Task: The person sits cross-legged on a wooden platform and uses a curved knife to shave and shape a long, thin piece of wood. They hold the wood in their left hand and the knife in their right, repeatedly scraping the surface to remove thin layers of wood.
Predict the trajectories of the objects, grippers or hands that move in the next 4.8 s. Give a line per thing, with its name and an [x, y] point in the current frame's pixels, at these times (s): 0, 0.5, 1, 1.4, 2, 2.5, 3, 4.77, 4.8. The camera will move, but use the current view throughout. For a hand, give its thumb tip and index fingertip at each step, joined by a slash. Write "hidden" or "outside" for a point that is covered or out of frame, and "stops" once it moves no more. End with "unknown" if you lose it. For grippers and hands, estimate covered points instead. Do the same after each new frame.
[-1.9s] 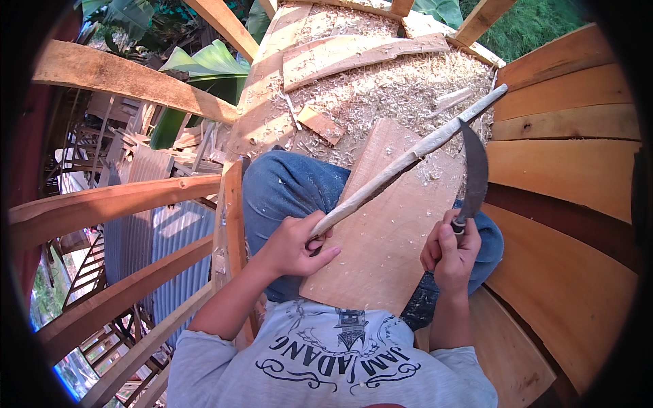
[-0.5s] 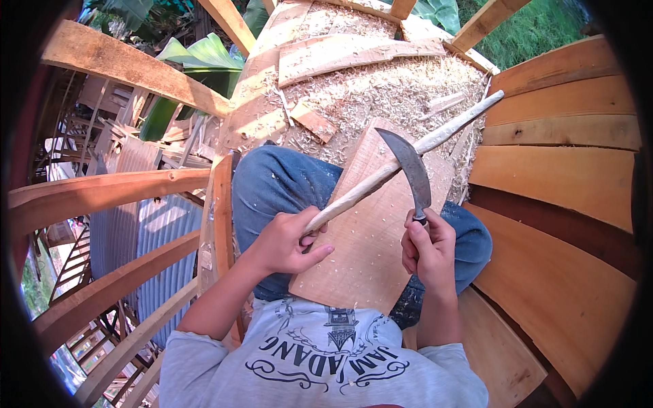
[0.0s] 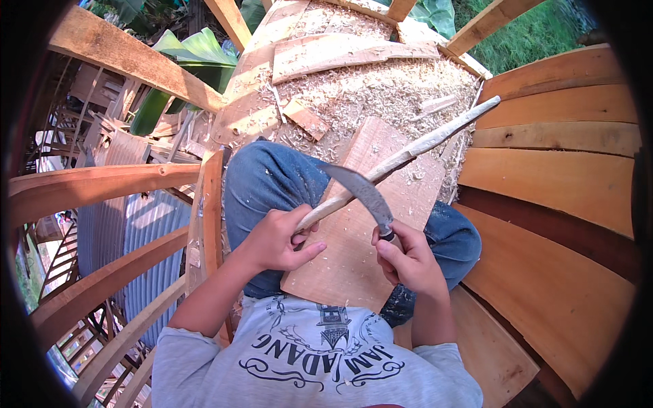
long thin wooden stick: [400, 159] [400, 160] [401, 160] [401, 163] [401, 161] [404, 168] [400, 165] [420, 179] [422, 177]
curved knife: [373, 200] [464, 188] [524, 208] [537, 219] [540, 230] [447, 191] [523, 204] [434, 205] [436, 203]
left hand: [323, 248]/[311, 232] [323, 248]/[311, 232] [325, 248]/[311, 232] [325, 248]/[311, 233] [324, 249]/[313, 232] [324, 251]/[314, 234] [323, 250]/[310, 234] [325, 295]/[317, 277] [325, 295]/[317, 278]
right hand: [387, 235]/[385, 238] [436, 224]/[430, 223] [486, 216]/[481, 216] [519, 219]/[506, 214] [515, 225]/[509, 221] [426, 224]/[421, 219] [514, 214]/[500, 208] [441, 211]/[460, 225] [447, 207]/[463, 223]

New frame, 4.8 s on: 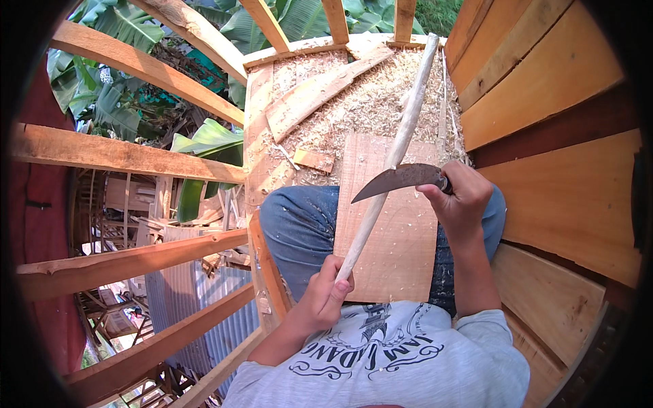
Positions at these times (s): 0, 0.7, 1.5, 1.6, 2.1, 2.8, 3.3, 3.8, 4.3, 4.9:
long thin wooden stick: [394, 160] [380, 156] [357, 164] [357, 164] [353, 171] [343, 168] [360, 169] [360, 167] [366, 166] [359, 167]
curved knife: [414, 174] [405, 182] [378, 207] [381, 204] [381, 230] [379, 237] [388, 219] [373, 239] [388, 183] [379, 213]
left hand: [346, 281]/[346, 275] [339, 279]/[345, 276] [339, 276]/[332, 270] [343, 281]/[334, 274] [346, 280]/[334, 275] [347, 282]/[333, 279] [352, 291]/[341, 284] [344, 282]/[354, 260] [348, 287]/[357, 273] [347, 283]/[352, 276]
right hand: [419, 173]/[452, 181] [397, 197]/[435, 198] [374, 221]/[411, 215] [377, 212]/[415, 207] [379, 241]/[414, 232] [376, 250]/[415, 239] [380, 229]/[426, 213] [368, 255]/[409, 235] [381, 193]/[420, 191] [371, 224]/[416, 206]

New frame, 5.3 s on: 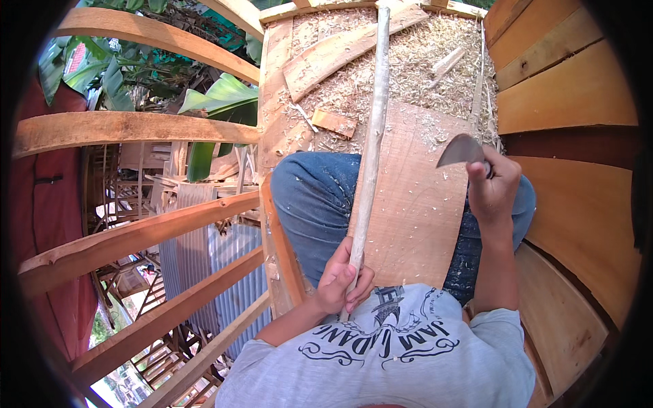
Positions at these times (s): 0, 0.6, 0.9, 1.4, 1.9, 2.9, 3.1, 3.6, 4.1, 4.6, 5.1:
long thin wooden stick: [372, 153] [391, 150] [382, 148] [403, 151] [397, 148] [328, 152] [277, 169] [275, 193] [346, 196] [420, 209] [410, 145]
curved knife: [468, 151] [513, 115] [401, 211] [514, 102] [438, 127] [486, 136] [437, 197] [463, 185] [527, 153] [527, 136] [401, 212]
left hand: [348, 266]/[365, 262] [349, 277]/[362, 277] [355, 276]/[366, 269] [359, 279]/[363, 277] [367, 281]/[367, 268] [338, 260]/[338, 248] [313, 232]/[320, 219] [327, 206]/[318, 189] [343, 345]/[349, 311] [351, 273]/[349, 267] [369, 253]/[375, 237]
right hand: [456, 163]/[478, 172] [504, 121]/[506, 148] [389, 228]/[443, 210] [498, 106]/[504, 135] [427, 140]/[453, 160] [479, 147]/[486, 171] [433, 211]/[437, 218] [438, 216]/[423, 212] [505, 166]/[493, 180] [509, 136]/[496, 161] [398, 227]/[433, 231]

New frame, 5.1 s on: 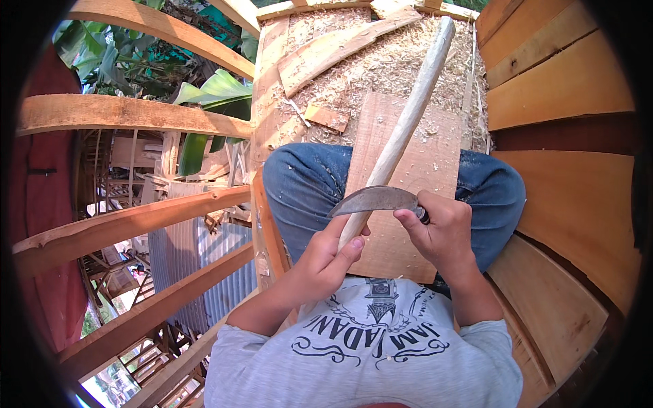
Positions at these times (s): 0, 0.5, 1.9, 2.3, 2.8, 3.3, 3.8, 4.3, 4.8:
long thin wooden stick: [402, 133] [405, 131] [406, 133] [408, 134] [420, 141] [407, 135] [413, 132] [418, 131] [395, 119]
curved knife: [393, 199] [411, 189] [408, 191] [393, 209] [398, 200] [424, 145] [397, 194] [469, 120] [378, 210]
left hand: [361, 238]/[367, 224] [367, 238]/[364, 211] [364, 242]/[362, 218] [369, 246]/[368, 225] [369, 254]/[367, 235] [360, 249]/[360, 229] [356, 250]/[354, 230] [342, 242]/[345, 228] [356, 240]/[344, 217]
right hand: [390, 213]/[425, 219] [405, 201]/[448, 204] [403, 202]/[443, 205] [390, 224]/[433, 221] [392, 214]/[433, 208] [418, 160]/[450, 169] [402, 177]/[428, 173] [464, 132]/[459, 161] [377, 224]/[416, 211]

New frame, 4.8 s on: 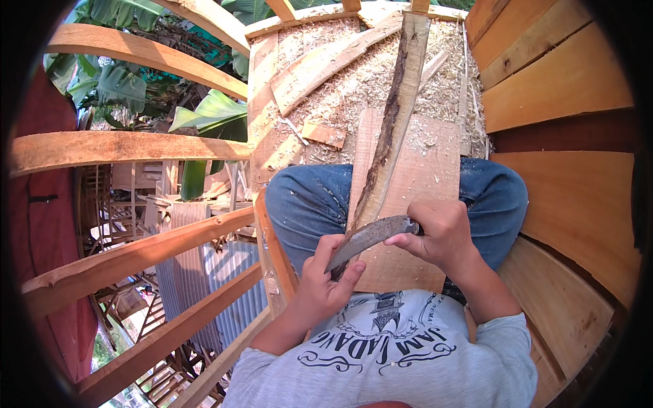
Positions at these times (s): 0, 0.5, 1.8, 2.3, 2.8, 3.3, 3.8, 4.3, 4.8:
long thin wooden stick: [393, 138] [395, 157] [383, 156] [381, 156] [380, 160] [376, 155] [382, 157] [383, 158] [378, 150]
curved knife: [383, 231] [484, 144] [377, 249] [382, 227] [395, 207] [419, 158] [401, 196] [398, 186] [394, 170]
left hand: [363, 262]/[349, 241] [365, 277]/[357, 265] [366, 273]/[353, 247] [362, 269]/[352, 249] [363, 269]/[354, 251] [362, 274]/[352, 257] [362, 272]/[351, 252] [362, 270]/[354, 251] [363, 261]/[352, 242]
right hand: [382, 244]/[420, 228] [477, 154]/[483, 173] [383, 249]/[421, 232] [381, 247]/[415, 231] [395, 221]/[429, 213] [411, 181]/[433, 188] [395, 218]/[429, 210] [394, 199]/[425, 196] [393, 194]/[424, 190]

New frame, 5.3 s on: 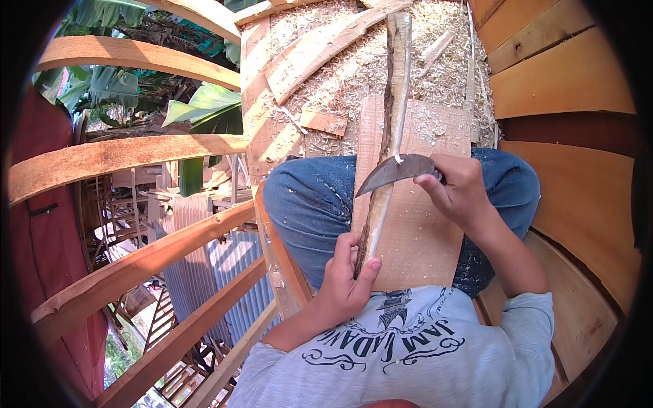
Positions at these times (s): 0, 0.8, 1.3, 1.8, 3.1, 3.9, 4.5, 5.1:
long thin wooden stick: [392, 139] [404, 147] [402, 142] [410, 148] [396, 156] [387, 151] [348, 134] [376, 130]
curved knife: [408, 167] [406, 177] [410, 186] [420, 181] [421, 140] [422, 103] [444, 90] [432, 87]
left hand: [376, 266]/[365, 243] [379, 261]/[369, 238] [364, 262]/[381, 256] [377, 270]/[384, 260] [370, 267]/[383, 258] [360, 246]/[378, 246] [334, 216]/[344, 212] [354, 210]/[357, 204]
right hand: [403, 198]/[433, 189] [406, 195]/[433, 181] [424, 180]/[450, 181] [419, 204]/[450, 199] [398, 230]/[430, 206] [423, 125]/[437, 130] [438, 114]/[442, 113] [436, 117]/[428, 110]

